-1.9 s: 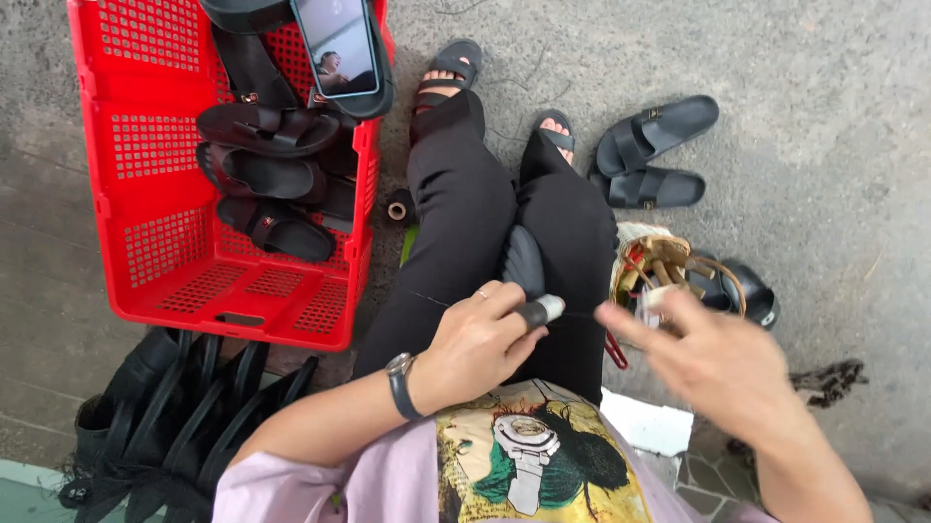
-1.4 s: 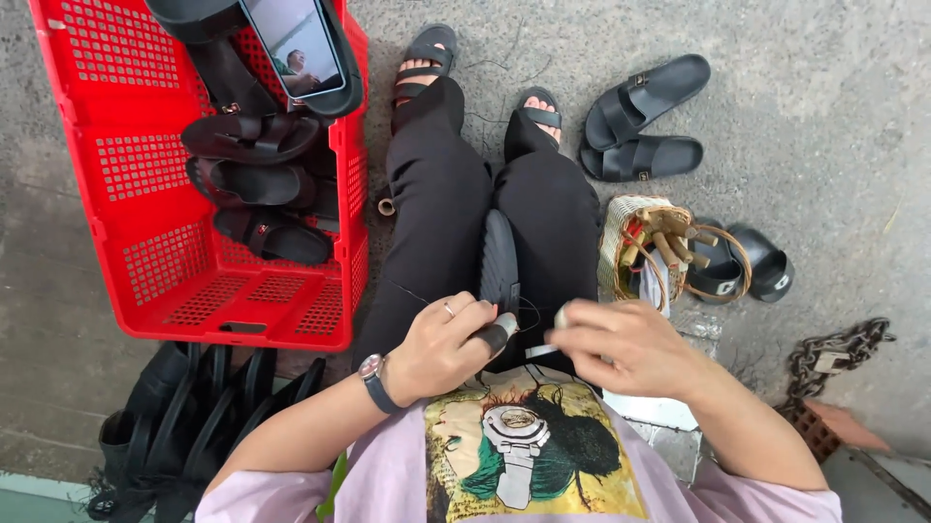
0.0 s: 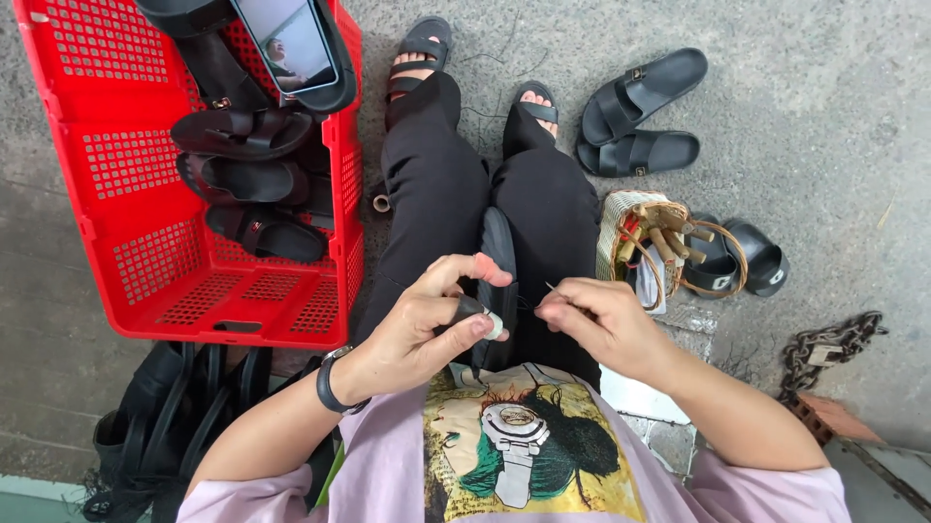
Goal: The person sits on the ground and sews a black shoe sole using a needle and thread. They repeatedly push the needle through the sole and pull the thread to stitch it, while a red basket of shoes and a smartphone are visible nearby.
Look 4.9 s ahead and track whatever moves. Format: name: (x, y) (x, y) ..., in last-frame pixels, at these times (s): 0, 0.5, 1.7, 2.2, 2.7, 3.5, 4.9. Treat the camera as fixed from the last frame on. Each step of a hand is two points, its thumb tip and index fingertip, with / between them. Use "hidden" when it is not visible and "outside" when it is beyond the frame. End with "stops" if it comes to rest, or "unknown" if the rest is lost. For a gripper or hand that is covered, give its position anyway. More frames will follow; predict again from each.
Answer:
black sandal with ridged sole: (498, 288) (498, 288) (488, 298) (490, 303) (494, 303) (509, 303) (504, 284)
wooden-handled stitching awl: (567, 301) (576, 295) (551, 291) (553, 293) (533, 296) (537, 304) (619, 307)
black sewing thread: (527, 308) (523, 301) hidden (391, 263) (391, 263) (480, 306) (541, 312)
left hand: (488, 318)/(508, 330) (472, 301)/(501, 313) (482, 302)/(467, 254) (502, 330)/(487, 264) (504, 333)/(493, 273) (498, 325)/(493, 295) (525, 334)/(517, 325)
right hand: (547, 311)/(542, 320) (559, 309)/(539, 276) (563, 298)/(519, 281) (571, 296)/(521, 282) (535, 308)/(509, 292) (549, 318)/(528, 293) (588, 329)/(577, 298)

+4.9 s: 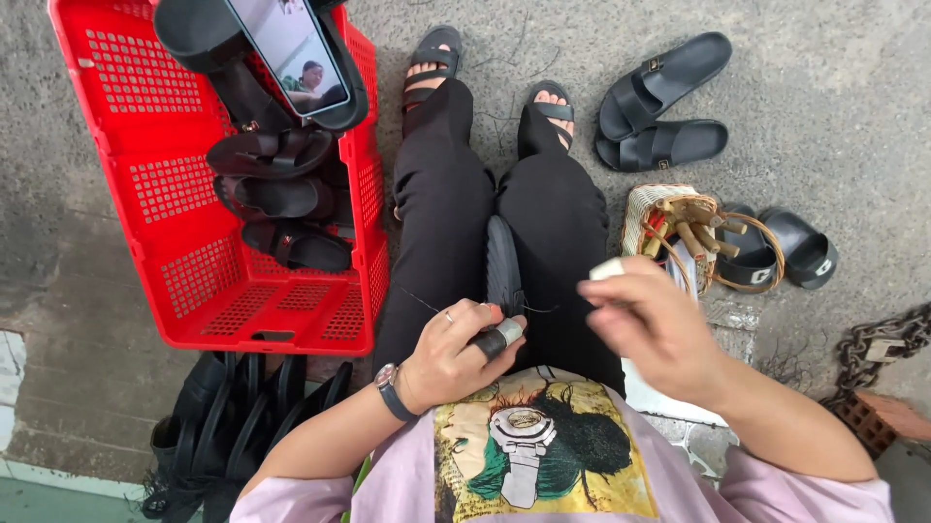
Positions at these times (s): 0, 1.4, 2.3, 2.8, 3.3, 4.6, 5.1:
black sandal with ridged sole: (503, 283) (515, 297) (512, 308) (516, 313) (508, 302) stops
wooden-handled stitching awl: (618, 302) (565, 303) (576, 292) (580, 278) (585, 279) (552, 311) (551, 306)
black sewing thread: (538, 309) (510, 298) (514, 301) (510, 297) (464, 273) (406, 273) (406, 273)
left hand: (524, 332)/(515, 324) (507, 314)/(460, 295) (499, 312)/(453, 312) (500, 310)/(460, 303) (403, 248)/(431, 257) (521, 329)/(496, 253) (514, 332)/(496, 260)
right hand: (588, 325)/(575, 295) (532, 299)/(532, 302) (539, 289)/(538, 296) (547, 271)/(544, 272) (549, 272)/(545, 272) (567, 321)/(529, 294) (582, 323)/(531, 292)

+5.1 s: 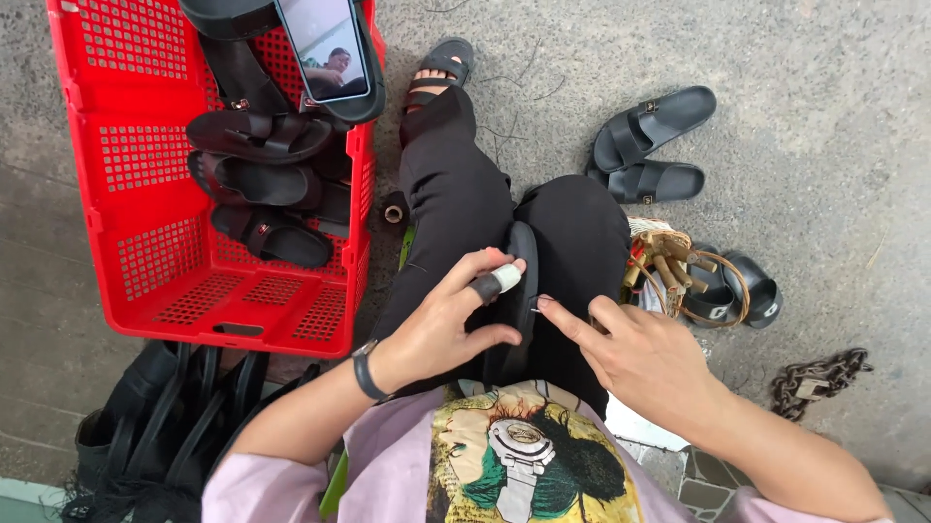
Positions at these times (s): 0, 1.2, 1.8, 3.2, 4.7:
wooden-handled stitching awl: (560, 315) (542, 308) (550, 309) (605, 335) (589, 348)
black sewing thread: (417, 270) hidden (414, 307) (555, 318) (539, 319)
left hand: (527, 337)/(519, 265) (542, 344)/(502, 298) (501, 330)/(516, 315) (545, 362)/(530, 287) (519, 318)/(520, 291)
right hand: (588, 334)/(543, 300) (571, 319)/(547, 295) (553, 322)/(550, 298) (583, 340)/(584, 323) (553, 342)/(551, 335)

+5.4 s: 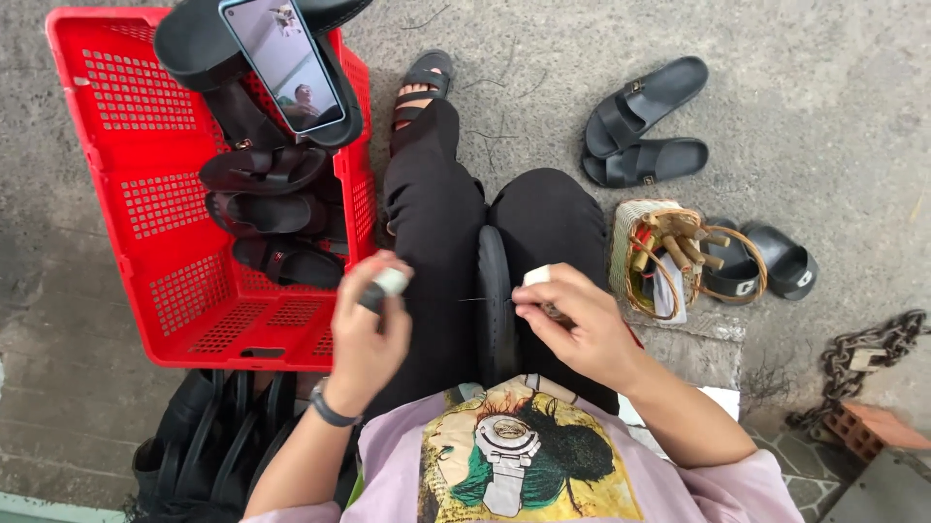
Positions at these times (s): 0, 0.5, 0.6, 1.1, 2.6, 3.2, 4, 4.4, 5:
wooden-handled stitching awl: (556, 312) (583, 325) (627, 325) (540, 322) (588, 302) (542, 320) (536, 307) (529, 310) (508, 316)
black sewing thread: (468, 299) (525, 317) (534, 315) hidden (532, 285) (522, 307) hidden hidden hidden
left hand: (395, 292)/(410, 274) (525, 336)/(487, 263) (522, 332)/(481, 263) (527, 348)/(490, 274) (521, 337)/(488, 272) (527, 339)/(495, 273) (490, 339)/(464, 285) (499, 336)/(482, 275) (487, 343)/(460, 316)
right hand: (522, 306)/(517, 293) (545, 321)/(542, 314) (578, 319)/(574, 307) (516, 304)/(507, 301) (562, 303)/(557, 287) (548, 329)/(536, 329) (558, 308)/(511, 288) (564, 320)/(515, 296) (524, 325)/(499, 299)

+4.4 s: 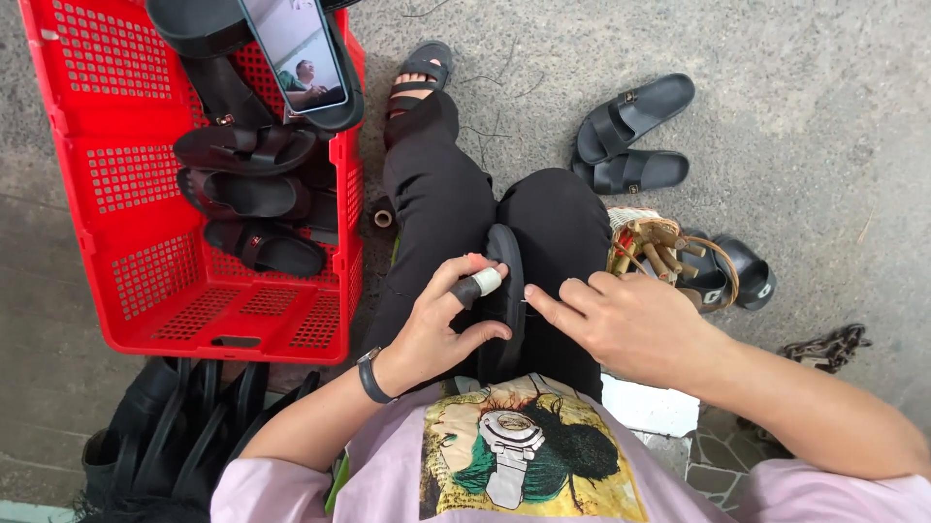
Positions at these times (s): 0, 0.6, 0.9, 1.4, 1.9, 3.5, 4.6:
black sandal with ridged sole: (503, 302) (501, 302) (503, 296) (507, 295) (507, 284) (530, 295) (505, 288)
wooden-handled stitching awl: (545, 304) (527, 308) (528, 301) (530, 300) (575, 346) (581, 241) (598, 314)
black sewing thread: hidden hidden (402, 313) (489, 306) (544, 339) hidden (537, 297)
left hand: (516, 329)/(504, 266) (505, 335)/(479, 306) (485, 323)/(490, 306) (499, 327)/(491, 286) (524, 328)/(539, 319) (538, 349)/(542, 345) (522, 310)/(522, 310)
right hand: (580, 315)/(531, 289) (543, 318)/(519, 291) (542, 309)/(529, 286) (551, 309)/(530, 289) (604, 362)/(559, 333) (569, 250)/(556, 246) (552, 314)/(554, 289)

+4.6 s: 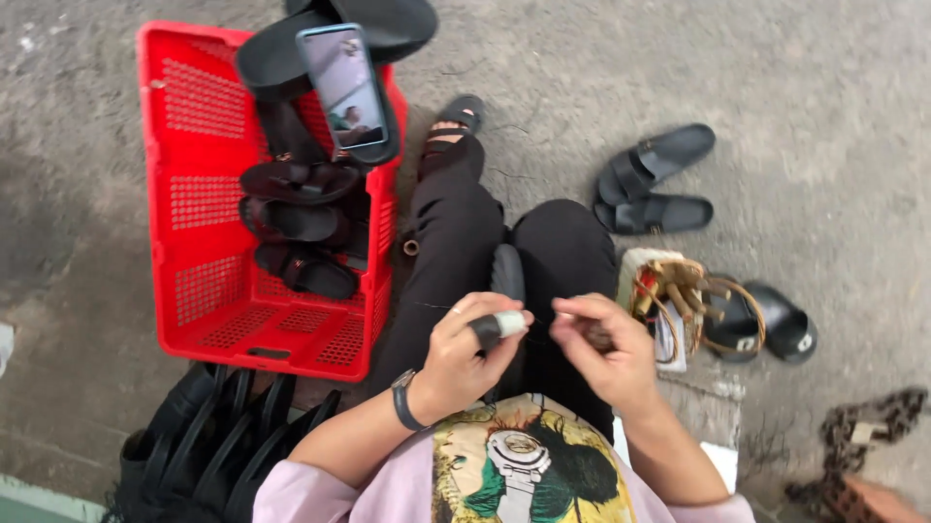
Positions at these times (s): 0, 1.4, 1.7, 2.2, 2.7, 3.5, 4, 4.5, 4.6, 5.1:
black sandal with ridged sole: (508, 298) (511, 319) (511, 318) (516, 313) (515, 314) (513, 323) (514, 312) (524, 325) stops
wooden-handled stitching awl: (596, 336) (578, 338) (562, 339) (550, 325) (547, 326) (534, 325) (546, 323) (563, 333) (576, 334) (596, 372)
black sewing thread: (538, 312) (524, 322) (508, 314) (533, 310) hidden hidden (501, 328) (523, 332) (521, 333) (557, 343)
left hand: (522, 319)/(521, 319) (515, 343)/(489, 318) (515, 340)/(476, 313) (526, 346)/(513, 276) (525, 346)/(516, 279) (531, 354)/(508, 304) (496, 332)/(503, 320) (508, 351)/(507, 338) (509, 345)/(512, 329) (531, 359)/(514, 312)
right hand: (554, 334)/(557, 309) (538, 325)/(538, 317) (526, 320)/(522, 313) (574, 331)/(538, 307) (574, 343)/(535, 306) (547, 333)/(539, 324) (551, 335)/(552, 317) (576, 352)/(557, 327) (596, 350)/(558, 322) (595, 389)/(569, 361)

